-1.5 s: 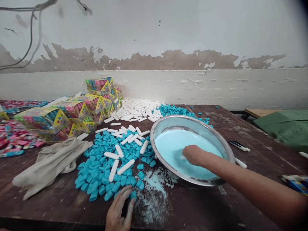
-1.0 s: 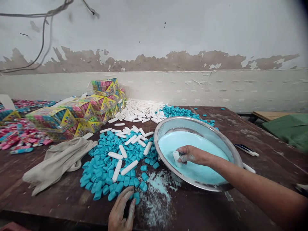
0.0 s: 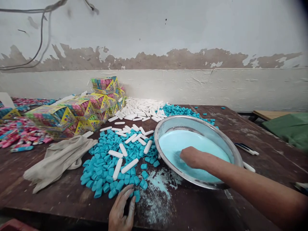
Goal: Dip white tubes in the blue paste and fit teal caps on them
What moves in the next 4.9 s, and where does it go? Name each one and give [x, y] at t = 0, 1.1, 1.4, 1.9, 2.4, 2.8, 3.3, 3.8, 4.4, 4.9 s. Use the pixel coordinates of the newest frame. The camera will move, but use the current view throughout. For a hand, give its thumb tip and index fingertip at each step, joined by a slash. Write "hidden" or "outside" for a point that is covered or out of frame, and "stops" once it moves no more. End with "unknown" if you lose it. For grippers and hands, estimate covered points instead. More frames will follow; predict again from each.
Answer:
white plastic tube: hidden [192, 151] [194, 154] [137, 166] [123, 191] [132, 190] [123, 198] [123, 198] [138, 203] [146, 203]
left hand: [133, 200]/[134, 191] [189, 159]/[188, 157] [188, 159]/[189, 158] [140, 171]/[142, 172] [126, 196]/[129, 196] [134, 194]/[138, 188] [126, 202]/[130, 199] [125, 203]/[130, 200] [141, 209]/[140, 214] [151, 208]/[144, 205]
right hand: [188, 161]/[187, 165] [210, 157]/[195, 146] [211, 161]/[195, 148] [191, 184]/[184, 183] [145, 187]/[144, 181] [145, 190]/[140, 186] [143, 172]/[141, 172] [148, 178]/[143, 175] [143, 196]/[147, 198] [149, 199]/[153, 202]

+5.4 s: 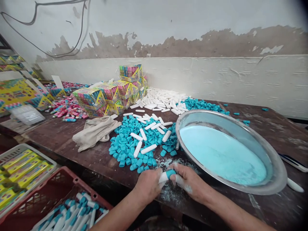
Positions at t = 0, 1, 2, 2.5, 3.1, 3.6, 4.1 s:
white plastic tube: [163, 178] [139, 181] [151, 184] [148, 184] [138, 178] [137, 177] [135, 178]
teal cap: [171, 173] [145, 174] [159, 180] [153, 182] [141, 170] [139, 169] [138, 169]
teal cap: hidden [158, 181] [169, 178] [166, 181] hidden hidden hidden
left hand: [163, 181]/[160, 179] [147, 180]/[145, 182] [160, 191]/[152, 189] [156, 188]/[154, 189] [146, 177]/[143, 183] [143, 176]/[141, 182] [143, 177]/[140, 182]
right hand: [172, 176]/[172, 179] [161, 183]/[160, 182] [169, 177]/[171, 179] [167, 181]/[166, 183] [171, 152]/[167, 147] unknown

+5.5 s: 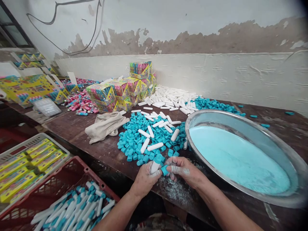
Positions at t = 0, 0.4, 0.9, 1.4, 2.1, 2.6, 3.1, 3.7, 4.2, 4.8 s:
white plastic tube: [154, 167] [160, 182] [163, 184] [147, 173] [148, 173] [147, 168] [157, 173] [159, 174] [149, 172] [146, 171]
teal cap: [158, 159] [167, 175] [169, 177] [154, 165] [153, 162] [148, 155] [161, 163] [160, 162] [151, 161] [148, 160]
teal cap: [165, 170] [174, 168] [175, 172] hidden hidden [160, 191] [168, 177] [170, 176] hidden hidden
left hand: [165, 170]/[161, 174] [170, 192]/[163, 192] [171, 193]/[164, 192] [153, 170]/[153, 178] [154, 167]/[155, 176] [150, 161]/[152, 166] [165, 174]/[162, 175] [167, 173]/[166, 172] [156, 169]/[156, 172] [153, 168]/[153, 172]
right hand: [167, 169]/[168, 168] [177, 165]/[178, 167] [176, 172]/[179, 173] [171, 145]/[168, 148] [171, 152]/[164, 149] [164, 191]/[158, 188] [173, 183]/[164, 175] [174, 178]/[170, 179] [171, 150]/[167, 151] [167, 142]/[166, 142]

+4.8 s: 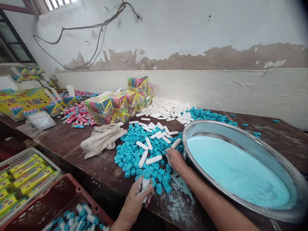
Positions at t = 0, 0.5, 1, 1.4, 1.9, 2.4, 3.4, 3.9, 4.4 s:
white plastic tube: [145, 187] [154, 185] [147, 185] [147, 184] [145, 188] [147, 193] [144, 222] hidden hidden
teal cap: [147, 175] [157, 170] [149, 171] [150, 169] [148, 173] [150, 178] [154, 215] hidden hidden
left hand: [152, 183]/[152, 188] [162, 179]/[160, 184] [151, 175]/[152, 178] [150, 174]/[152, 174] [149, 178]/[151, 181] [151, 183]/[154, 188] [152, 227]/[149, 223] [100, 201]/[101, 194] [152, 161]/[153, 160]
right hand: [166, 153]/[164, 154] [166, 182]/[163, 180] [168, 155]/[162, 155] [169, 160]/[162, 159] [172, 168]/[169, 167] [170, 175]/[170, 175] [171, 212]/[166, 204] unknown

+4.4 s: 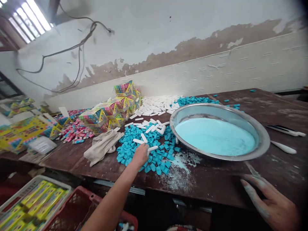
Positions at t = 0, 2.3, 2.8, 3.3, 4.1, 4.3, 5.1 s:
white plastic tube: [152, 149] [191, 139] [196, 138] [203, 136] [199, 131] [174, 130] [148, 163]

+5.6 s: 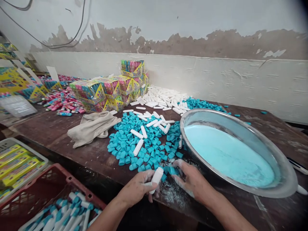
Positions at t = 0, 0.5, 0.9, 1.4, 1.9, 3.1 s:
white plastic tube: [156, 180] [173, 204] [179, 196] [182, 197] [181, 195] hidden
teal cap: [174, 171] [186, 201] [192, 194] [194, 197] [190, 195] hidden
left hand: [160, 186]/[160, 187] [178, 211]/[172, 211] [189, 211]/[174, 205] [178, 203]/[175, 200] [177, 203]/[176, 200] [117, 169]/[119, 164]
right hand: [175, 174]/[173, 168] [192, 203]/[184, 199] [190, 199]/[188, 195] [193, 204]/[194, 201] [192, 202]/[192, 202] [178, 197]/[173, 185]

